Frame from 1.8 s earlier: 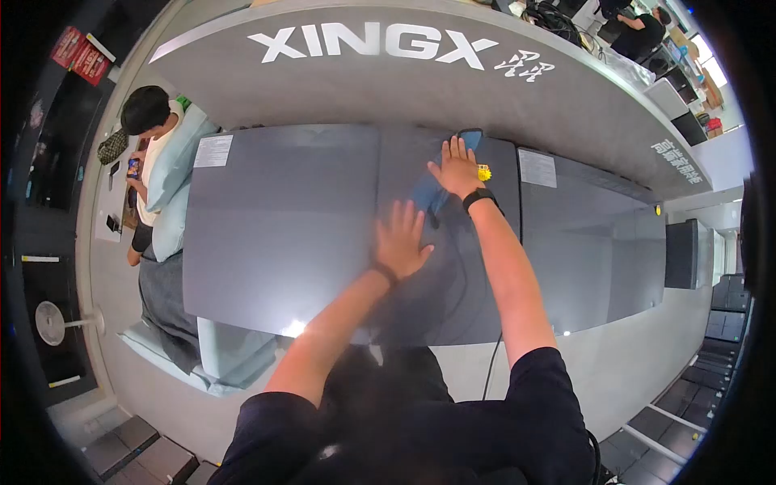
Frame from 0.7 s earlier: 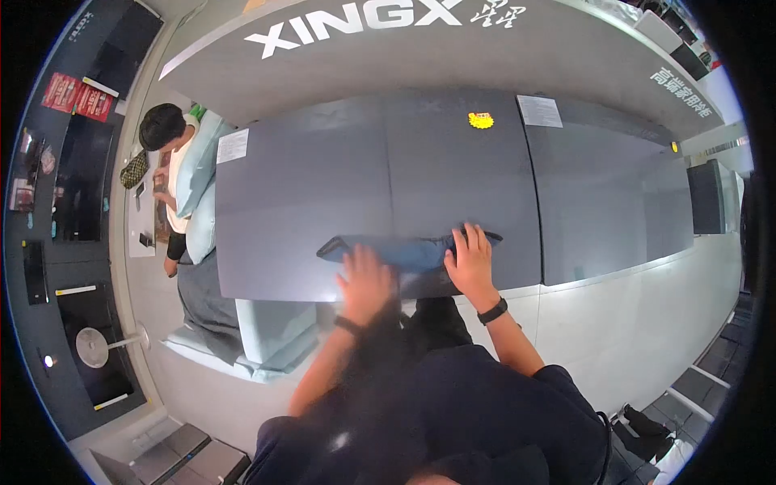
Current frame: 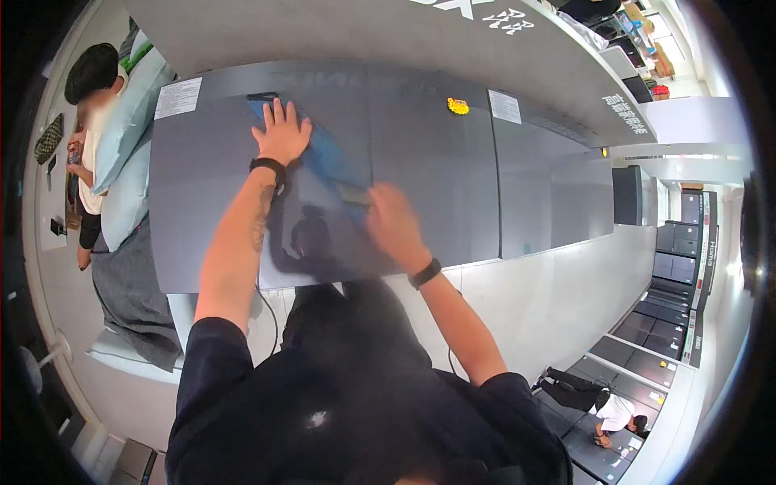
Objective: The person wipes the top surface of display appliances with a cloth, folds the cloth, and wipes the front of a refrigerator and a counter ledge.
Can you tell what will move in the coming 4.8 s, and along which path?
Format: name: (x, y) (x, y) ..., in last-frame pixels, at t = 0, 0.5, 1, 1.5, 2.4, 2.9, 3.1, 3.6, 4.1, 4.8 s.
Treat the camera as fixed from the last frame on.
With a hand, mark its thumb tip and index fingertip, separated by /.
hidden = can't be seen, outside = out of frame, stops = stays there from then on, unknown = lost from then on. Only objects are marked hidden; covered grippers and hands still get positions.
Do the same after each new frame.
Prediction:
blue and gray cleaning cloth: (327, 160) (319, 132) (321, 122) (314, 158) (312, 112) (313, 210) (313, 195) (315, 119) (321, 96) (309, 195)
left hand: (306, 123)/(287, 103) (305, 102)/(284, 83) (303, 91)/(283, 72) (297, 121)/(269, 100) (291, 73)/(261, 61) (288, 178)/(264, 155) (291, 161)/(265, 137) (296, 84)/(271, 69) unknown
right hand: (372, 211)/(373, 187) (330, 201)/(340, 170) (331, 185)/(341, 155) (336, 231)/(344, 200) (328, 174)/(339, 138) (337, 276)/(347, 241) (335, 266)/(347, 229) (327, 192)/(345, 150) (324, 159)/(342, 121) (333, 262)/(346, 227)

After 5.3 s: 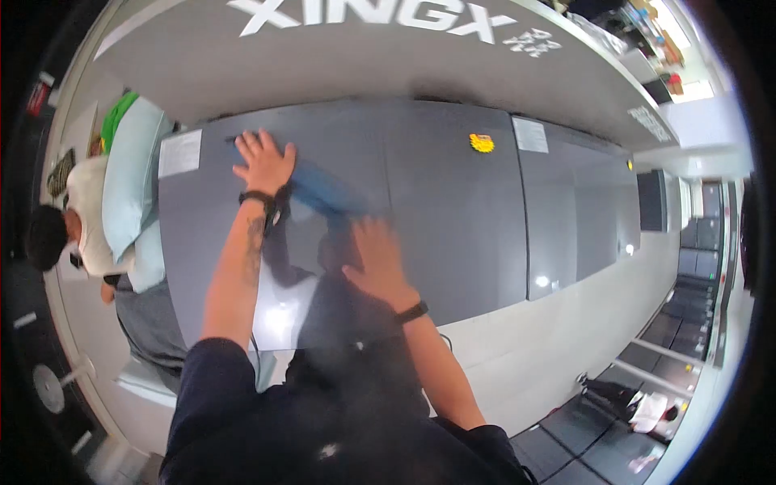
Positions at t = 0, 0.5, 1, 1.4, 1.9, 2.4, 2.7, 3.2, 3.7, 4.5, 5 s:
blue and gray cleaning cloth: (315, 190) (316, 158) (317, 247) (301, 217) (290, 164) (318, 217) (321, 223) (313, 167) (323, 197) (321, 179) (322, 254)
left hand: (290, 147)/(258, 131) (289, 125)/(259, 108) (299, 224)/(272, 193) (293, 179)/(271, 152) (286, 128)/(264, 108) (292, 182)/(259, 167) (295, 182)/(260, 167) (287, 125)/(254, 117) (295, 165)/(267, 146) (298, 136)/(268, 124) (297, 232)/(272, 210)
right hand: (347, 267)/(359, 225) (345, 232)/(353, 187) (360, 316)/(368, 279) (311, 263)/(328, 223) (299, 210)/(314, 168) (348, 278)/(357, 248) (343, 281)/(358, 250) (325, 226)/(350, 184) (345, 278)/(355, 230) (335, 246)/(348, 198) (368, 304)/(359, 278)

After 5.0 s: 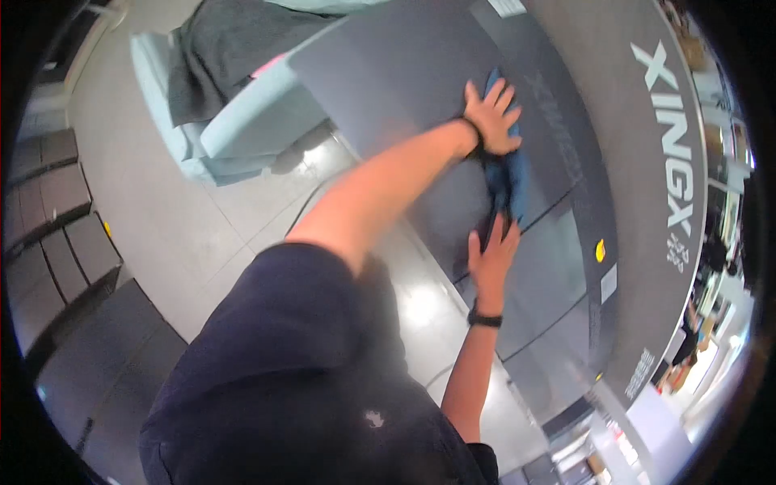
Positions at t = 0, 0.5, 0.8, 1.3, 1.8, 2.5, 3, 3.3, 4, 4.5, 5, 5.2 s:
blue and gray cleaning cloth: (504, 172) (397, 250) (310, 250) (322, 263) (532, 232) (514, 196) (516, 190) (519, 186) (499, 186) (493, 188) (536, 156) (539, 154)
left hand: (517, 142)/(516, 107) (364, 259)/(355, 245) (287, 265)/(287, 253) (282, 255)/(283, 239) (495, 154)/(506, 132) (497, 173)/(503, 160) (504, 174)/(507, 158) (503, 164)/(513, 148) (478, 156)/(499, 141) (483, 164)/(504, 146) (526, 131)/(542, 125) (534, 119)/(548, 112)
right hand: (471, 238)/(496, 217) (439, 265)/(437, 251) (351, 231)/(338, 221) (378, 277)/(380, 265) (513, 288)/(524, 282) (630, 382)/(651, 380) (668, 314)/(704, 306) (503, 225)/(529, 214) (476, 225)/(504, 212) (465, 220)/(495, 208) (503, 181)/(531, 175) (515, 172)/(541, 167)

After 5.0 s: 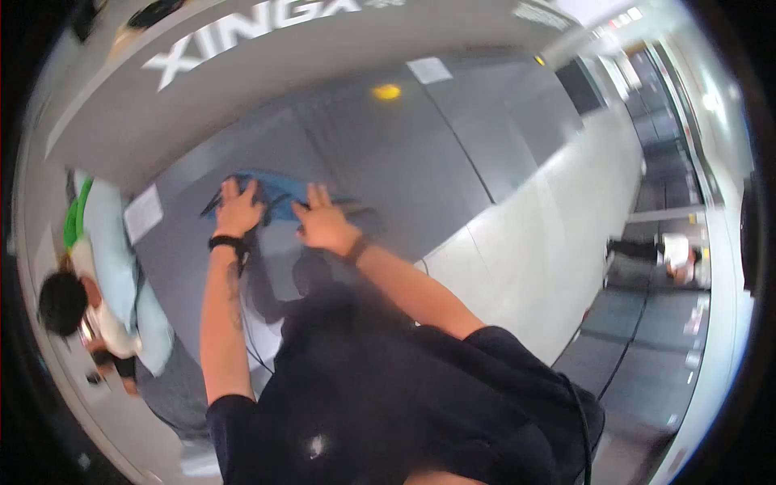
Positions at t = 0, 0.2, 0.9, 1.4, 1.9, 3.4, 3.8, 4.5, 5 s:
blue and gray cleaning cloth: (279, 195) (279, 187) (280, 194) (278, 187) (324, 235) outside outside outside outside
left hand: (257, 206)/(252, 182) (248, 188)/(242, 167) (246, 177)/(235, 159) (253, 189)/(242, 167) (281, 262)/(278, 250) outside outside outside outside
right hand: (301, 235)/(296, 202) (293, 223)/(288, 191) (542, 244)/(530, 209) (710, 353)/(725, 328) (706, 363)/(717, 345) outside outside outside outside

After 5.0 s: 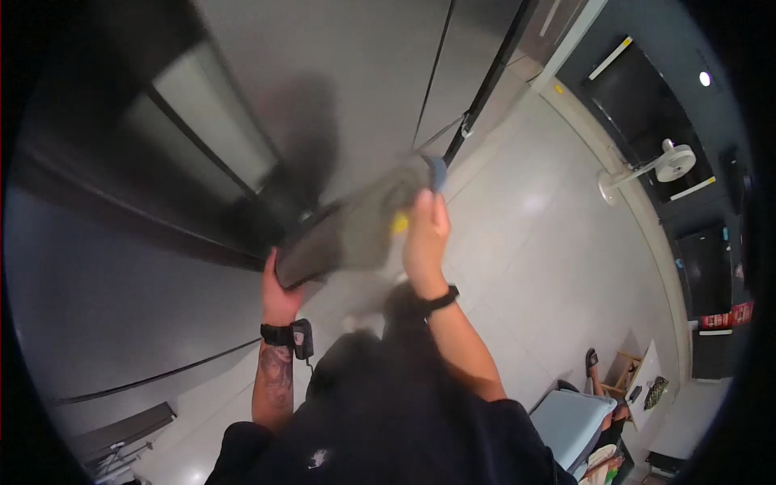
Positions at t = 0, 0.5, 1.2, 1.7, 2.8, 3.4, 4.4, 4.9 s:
blue and gray cleaning cloth: (358, 227) (365, 206) (348, 221) (316, 261) (467, 99) (471, 107) (578, 114) (584, 140)
left hand: (291, 261)/(286, 245) (336, 279)/(340, 259) (306, 270)/(309, 263) (285, 302)/(281, 301) (448, 99)/(439, 96) (424, 116)/(411, 113) (557, 95)/(556, 95) (576, 120)/(576, 122)
right hand: (416, 194)/(405, 199) (378, 151)/(389, 149) (387, 177)/(366, 168) (347, 207)/(329, 202) (477, 98)/(479, 88) (504, 87)/(500, 81) (597, 130)/(595, 130) (594, 161)/(591, 162)

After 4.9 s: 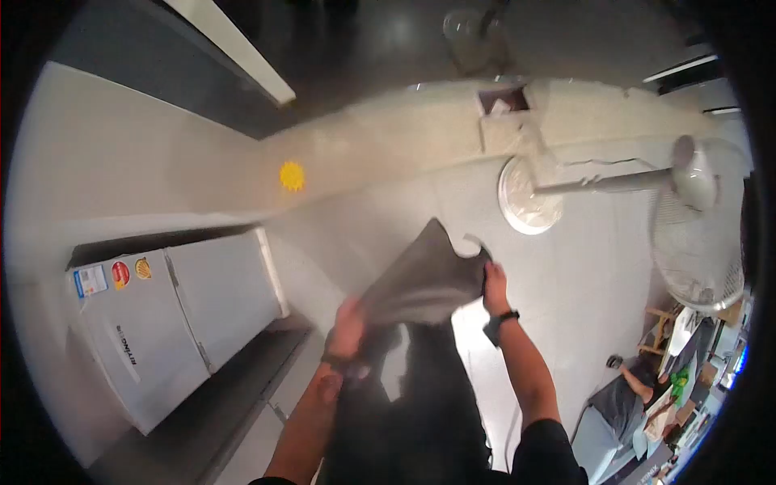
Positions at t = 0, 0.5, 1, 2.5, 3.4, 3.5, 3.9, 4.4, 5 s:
blue and gray cleaning cloth: (424, 278) (383, 201) (397, 325) (380, 214) (362, 148) (365, 152) (378, 166) (346, 184) (422, 165)
left hand: (363, 312)/(368, 307) (340, 241)/(342, 236) (352, 364)/(345, 367) (359, 211)/(361, 208) (357, 184)/(356, 168) (357, 185)/(357, 168) (365, 187)/(366, 176) (357, 214)/(355, 212) (412, 195)/(412, 192)
right hand: (484, 264)/(479, 267) (413, 202)/(416, 190) (426, 340)/(429, 331) (391, 231)/(396, 235) (375, 171)/(370, 160) (372, 181)/(367, 171) (394, 169)/(394, 155) (347, 197)/(341, 179) (433, 171)/(434, 155)

